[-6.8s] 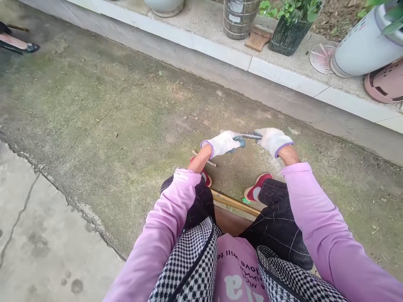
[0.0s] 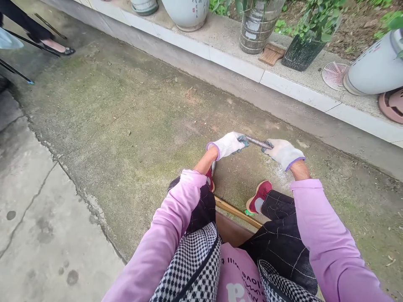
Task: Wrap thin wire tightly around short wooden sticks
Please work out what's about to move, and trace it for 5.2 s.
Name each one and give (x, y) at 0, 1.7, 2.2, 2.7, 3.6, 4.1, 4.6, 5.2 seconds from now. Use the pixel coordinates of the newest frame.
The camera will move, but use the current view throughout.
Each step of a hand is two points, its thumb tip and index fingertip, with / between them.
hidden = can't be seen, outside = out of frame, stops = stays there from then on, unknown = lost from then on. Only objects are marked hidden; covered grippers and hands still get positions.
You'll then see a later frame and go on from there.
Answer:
flat wooden stick wrapped with wire: (255, 141) (247, 158) (254, 136) (262, 126) (252, 133) (247, 128) (249, 128) (254, 128)
right hand: (264, 151)/(263, 152) (254, 168)/(254, 166) (260, 149)/(260, 148) (262, 144)/(255, 146) (258, 146)/(260, 147) (248, 142)/(251, 143) (252, 140)/(251, 146) (254, 137)/(257, 141)

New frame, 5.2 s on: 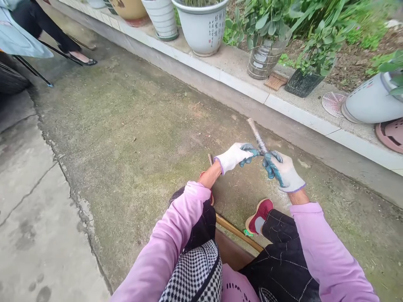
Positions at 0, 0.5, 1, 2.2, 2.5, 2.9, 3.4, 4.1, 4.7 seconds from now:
flat wooden stick wrapped with wire: (261, 143) (262, 152) (263, 158) (261, 160) (261, 160) (275, 152) (274, 167) (279, 145) (288, 143)
left hand: (256, 153)/(257, 154) (250, 167)/(249, 168) (250, 164)/(252, 166) unknown

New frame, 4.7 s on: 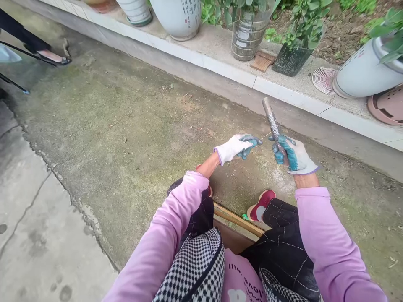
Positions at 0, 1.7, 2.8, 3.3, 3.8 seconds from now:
flat wooden stick wrapped with wire: (275, 129) (255, 142) (254, 136) (253, 137) (260, 135)
left hand: (258, 142)/(259, 145) (252, 154)/(253, 153) (259, 145)/(254, 145) (264, 144)/(258, 143) (258, 150)/(257, 153)
right hand: (274, 136)/(271, 139) (262, 153)/(265, 156) (252, 150)/(258, 149) (253, 149)/(259, 149) (264, 145)/(264, 143)

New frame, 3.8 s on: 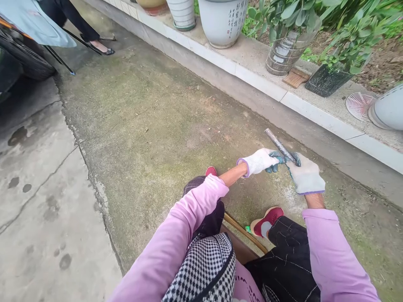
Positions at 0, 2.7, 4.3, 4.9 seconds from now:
flat wooden stick wrapped with wire: (283, 148) (279, 154) (278, 167) (280, 153)
left hand: (280, 163)/(279, 166) (275, 167)/(276, 163) (272, 167)/(271, 166) (280, 160)/(276, 155)
right hand: (286, 159)/(285, 157) (283, 165)/(287, 169) (282, 172)/(283, 176) (281, 162)/(283, 170)

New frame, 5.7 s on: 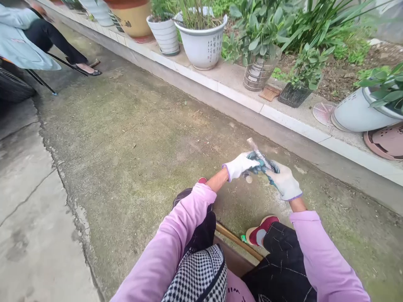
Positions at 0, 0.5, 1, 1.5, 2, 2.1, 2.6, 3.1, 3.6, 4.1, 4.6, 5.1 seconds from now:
flat wooden stick wrapped with wire: (262, 159) (275, 150) (295, 146) (308, 145) (310, 134) (306, 138) (303, 146) (354, 153) (377, 152) (376, 185) (372, 177) (271, 152)
round wooden stick wrapped with wire: (247, 175) (260, 167) (259, 154) (265, 153) (265, 156) (264, 155) (253, 149) (234, 140) (234, 135) (224, 140) (232, 151) (232, 151)
left hand: (266, 163)/(261, 161) (254, 175)/(265, 164) (269, 163)/(268, 157) (269, 148)/(275, 153) (262, 141)/(284, 153) (259, 140)/(280, 151) (249, 138)/(261, 141) (249, 146)/(242, 141) (244, 138)/(239, 133) (238, 139)/(230, 135) (228, 141)/(219, 132) (273, 161)/(271, 154)
right hand: (261, 168)/(262, 166) (270, 161)/(268, 161) (287, 159)/(282, 162) (292, 164)/(288, 166) (289, 153)/(290, 163) (285, 156)/(287, 167) (270, 171)/(275, 176) (322, 168)/(329, 170) (353, 157)/(356, 161) outside (386, 152)/(390, 162) (262, 164)/(269, 165)

